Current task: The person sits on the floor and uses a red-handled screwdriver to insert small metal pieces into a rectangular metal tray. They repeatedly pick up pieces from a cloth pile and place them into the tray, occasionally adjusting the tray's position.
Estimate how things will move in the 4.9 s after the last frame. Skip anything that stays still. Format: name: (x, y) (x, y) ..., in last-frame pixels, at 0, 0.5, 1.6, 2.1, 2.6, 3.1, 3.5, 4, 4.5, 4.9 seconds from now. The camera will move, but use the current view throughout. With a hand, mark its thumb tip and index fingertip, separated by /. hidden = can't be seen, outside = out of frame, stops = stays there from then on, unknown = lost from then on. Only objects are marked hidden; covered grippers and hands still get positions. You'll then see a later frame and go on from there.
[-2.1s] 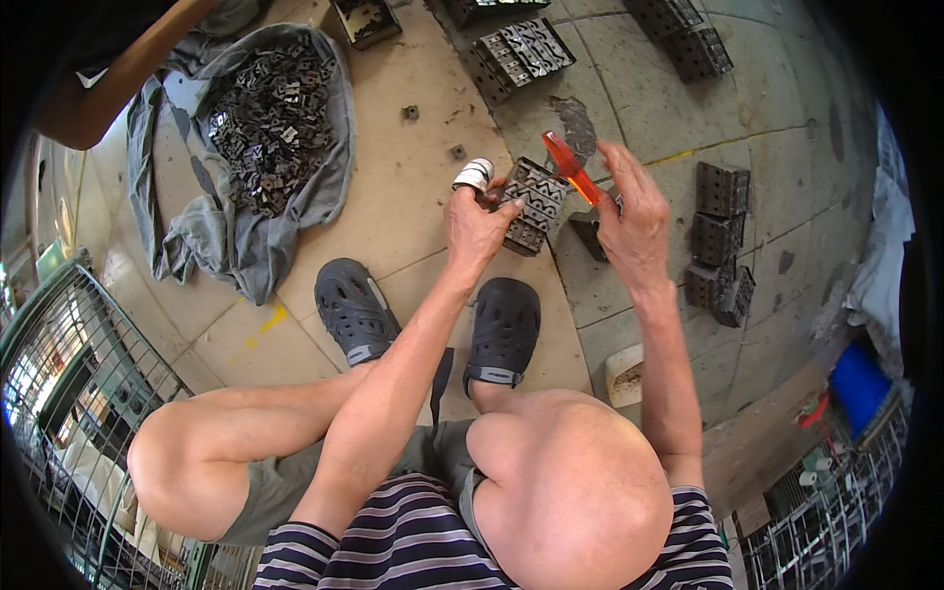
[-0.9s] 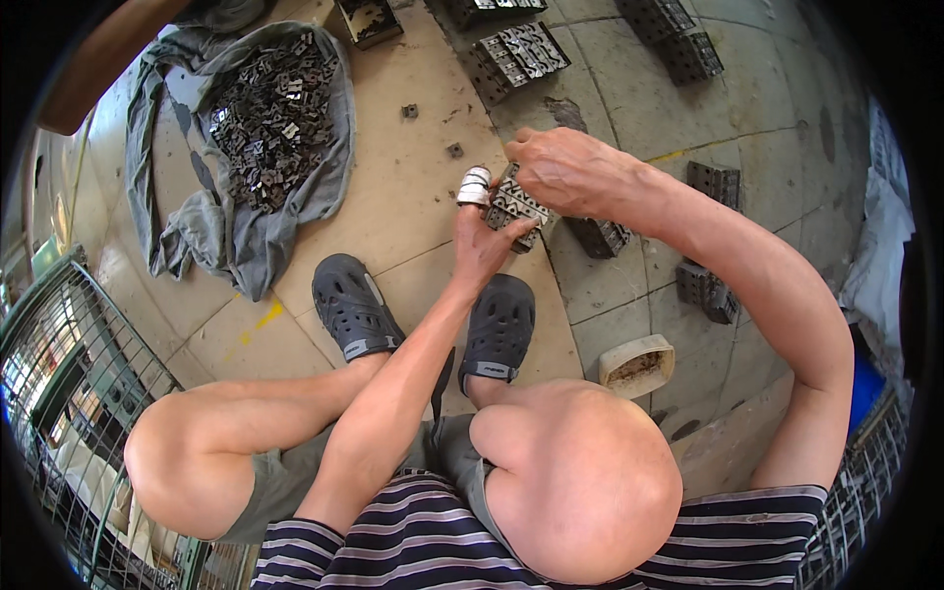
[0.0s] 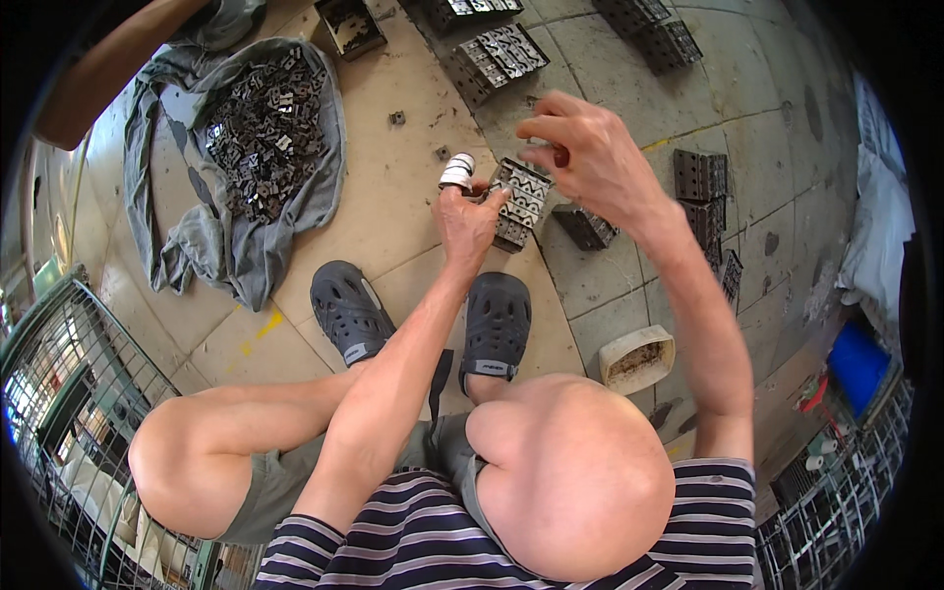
red T-handle screwdriver: (558, 155) (585, 174) (514, 152) (525, 158) (536, 164) (542, 166) (544, 167) (548, 163) (547, 175) (539, 132)
rectangular metal tray filled with pieces: (518, 204) (518, 201) (508, 201) (507, 187) (504, 204) stops
left hand: (504, 194)/(478, 183) (494, 190)/(477, 181) (498, 206)/(482, 182) (533, 227)/(504, 185) (503, 201)/(503, 172) (500, 188)/(500, 170) (504, 186)/(504, 160) (500, 202)/(488, 144) (499, 193)/(492, 149) (425, 179)/(420, 155)
right hand: (537, 153)/(540, 140) (564, 179)/(572, 156) (521, 168)/(509, 149) (476, 189)/(500, 181) (515, 175)/(514, 150) (511, 176)/(510, 163) (511, 177)/(511, 162) (509, 179)/(509, 164) (514, 183)/(510, 178) (486, 146)/(486, 140)

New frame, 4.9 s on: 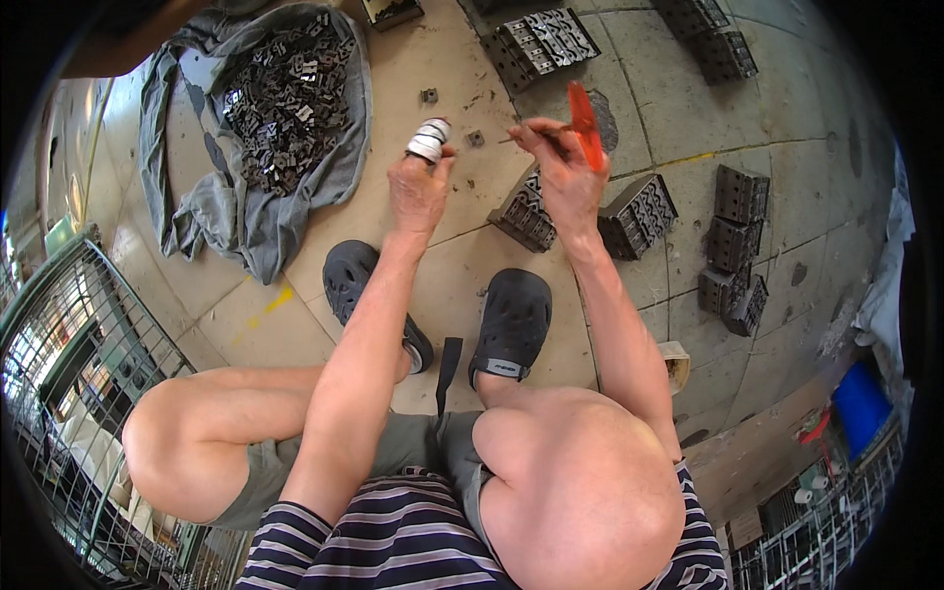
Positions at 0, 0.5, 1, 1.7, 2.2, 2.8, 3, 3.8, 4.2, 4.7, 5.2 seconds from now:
red T-handle screwdriver: (583, 128) (620, 140) (631, 140) (632, 151) (603, 159) (582, 167) (588, 163) (597, 168) hidden hidden hidden
rectangular metal tray filled with pieces: (529, 208) (529, 208) (529, 208) (529, 208) (529, 208) (535, 216) (535, 215) (548, 202) (541, 204) (537, 208) (545, 202)
left hand: (454, 162)/(450, 137) (473, 136)/(477, 114) (503, 149)/(489, 114) (540, 186)/(539, 136) (535, 185)/(535, 150) (532, 198)/(512, 155) (531, 197)/(514, 161) (540, 206)/(514, 171) (552, 211)/(519, 183) stops
right hand: (523, 136)/(524, 129) (563, 137)/(561, 132) (570, 134)/(563, 128) (575, 158)/(570, 156) (553, 168)/(555, 163) (546, 172)/(544, 167) (547, 170)/(545, 168) (607, 179)/(605, 156) (579, 187)/(590, 188) (557, 180)/(564, 172) (563, 128)/(583, 132)

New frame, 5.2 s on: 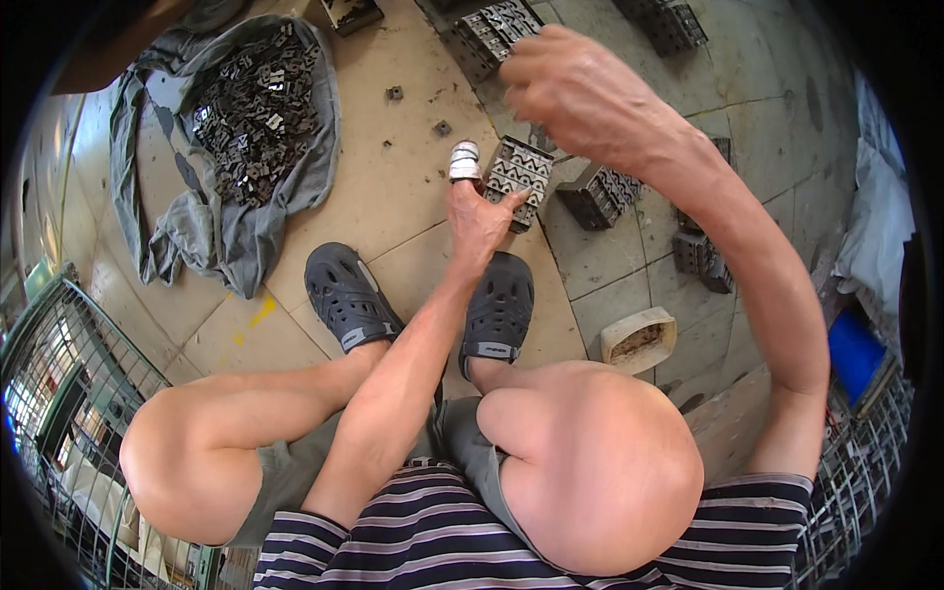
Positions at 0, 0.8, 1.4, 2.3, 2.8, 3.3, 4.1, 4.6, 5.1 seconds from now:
red T-handle screwdriver: hidden (613, 202) (524, 261) (468, 151) (430, 88) hidden hidden hidden (380, 182)
left hand: (524, 193)/(485, 175) (503, 166)/(478, 162) (489, 167)/(473, 160) (471, 174)/(460, 167) (303, 161)/(299, 155) (291, 280)/(284, 276) (298, 267)/(292, 251) (299, 279)/(291, 261) (276, 288)/(272, 253)
right hand: (527, 107)/(546, 109) (613, 191)/(618, 183) (547, 177)/(551, 198) (458, 117)/(462, 113) (323, 89)/(294, 99) (290, 136)/(266, 134) (273, 156)/(254, 148) (228, 99)/(233, 98) (337, 129)/(333, 115)

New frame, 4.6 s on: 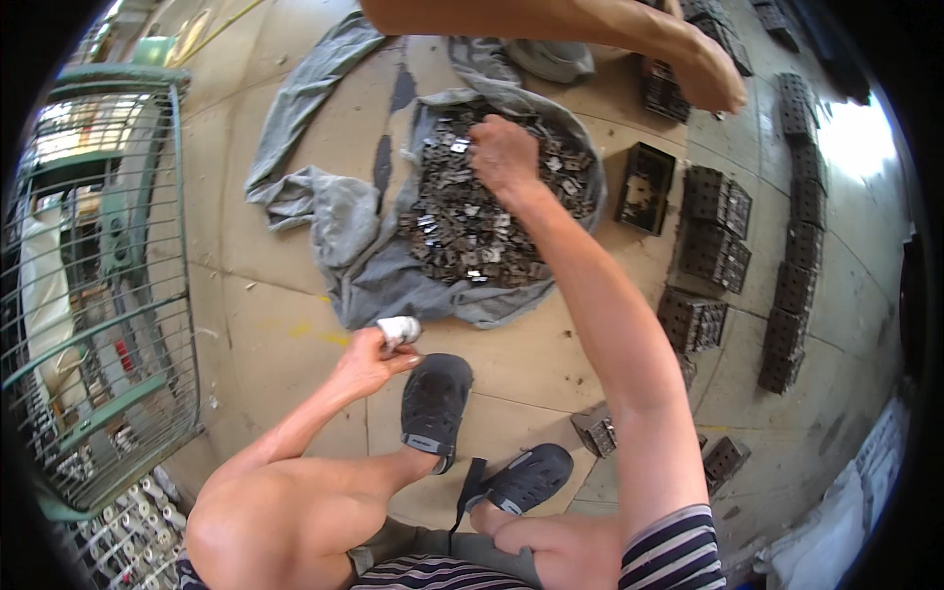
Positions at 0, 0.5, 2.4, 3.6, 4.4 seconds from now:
red T-handle screwdriver: hidden (567, 391) (600, 429) (650, 421) (691, 437)
left hand: (413, 361)/(413, 336) (408, 375)/(421, 337) (562, 356)/(563, 335) (595, 368)/(599, 334) (612, 397)/(623, 359)
right hand: (474, 143)/(477, 145) (570, 320)/(575, 305) (624, 391)/(628, 383) (654, 428)/(666, 415) (675, 434)/(681, 419)

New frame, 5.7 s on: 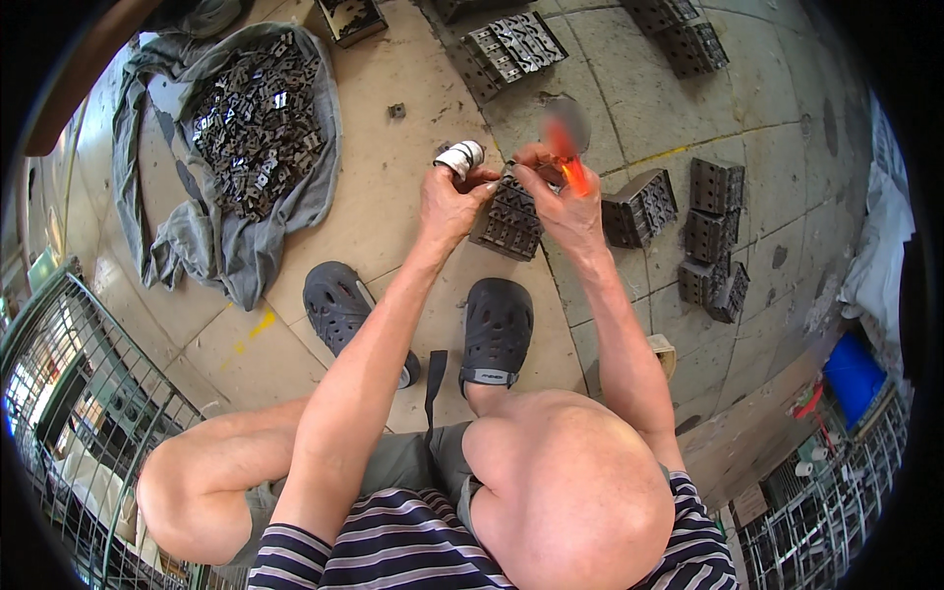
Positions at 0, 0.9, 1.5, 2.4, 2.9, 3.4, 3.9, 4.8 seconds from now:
red T-handle screwdriver: (568, 159) (558, 161) (538, 170) (526, 159) (525, 158) (601, 159) (629, 209) hidden
left hand: (488, 185)/(481, 155) (487, 194)/(477, 171) (526, 229)/(493, 191) (531, 230)/(492, 203) (527, 231)/(492, 204) (504, 177)/(477, 176) (498, 178)/(481, 171) (476, 201)/(464, 192)
right hand: (520, 161)/(521, 165) (515, 169)/(518, 162) (547, 174)/(549, 156) (499, 181)/(501, 169) (508, 185)/(503, 162) (582, 148)/(575, 143) (606, 194)/(604, 188) (548, 209)/(541, 226)

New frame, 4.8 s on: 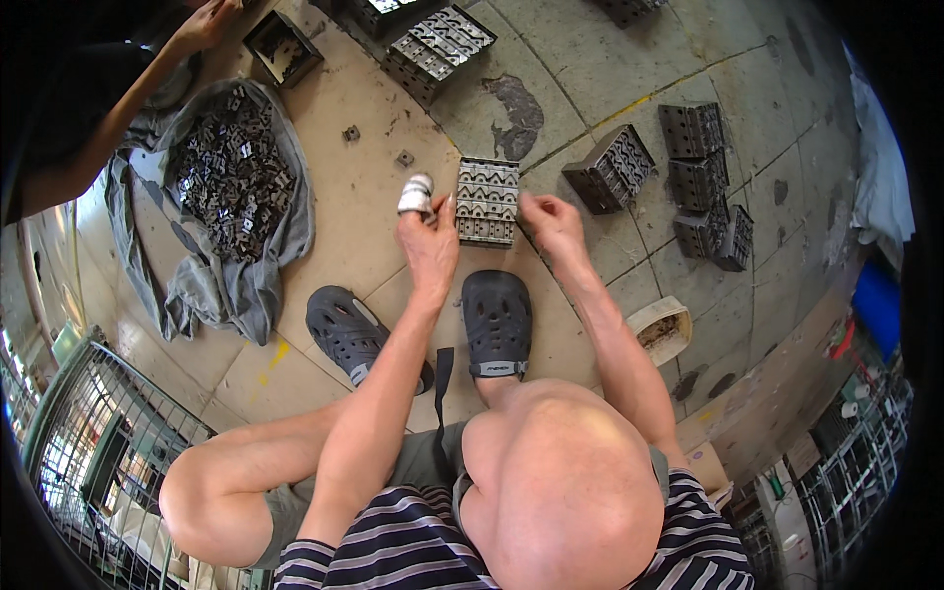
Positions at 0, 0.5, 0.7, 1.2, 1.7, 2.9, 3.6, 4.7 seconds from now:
red T-handle screwdriver: hidden hidden hidden (501, 292) (553, 293) (622, 320) hidden (490, 79)
rectangular metal tray filled with pieces: (487, 202) (513, 170) (549, 137) (539, 142) stops
rectangular metal tray filled with pieces: (438, 52) (438, 52) (438, 52) (438, 52) (438, 52) (438, 52) (438, 52) (383, 172)
small square metal piece: (404, 158) (404, 158) (404, 158) (404, 158) (389, 140) hidden hidden hidden
left hand: (448, 201)/(436, 194) (496, 202)/(471, 167) (514, 174)/(498, 134) (387, 148)/(377, 129) (396, 147)/(373, 135) (402, 92)/(387, 60) (426, 109)/(417, 34) (427, 214)/(353, 149)
right hand: (521, 193)/(520, 211) (513, 199)/(519, 216) (568, 181)/(565, 183) (483, 205)/(485, 201) (539, 222)/(541, 219) (609, 251)/(595, 259) (680, 224)/(672, 229) (470, 83)/(470, 62)

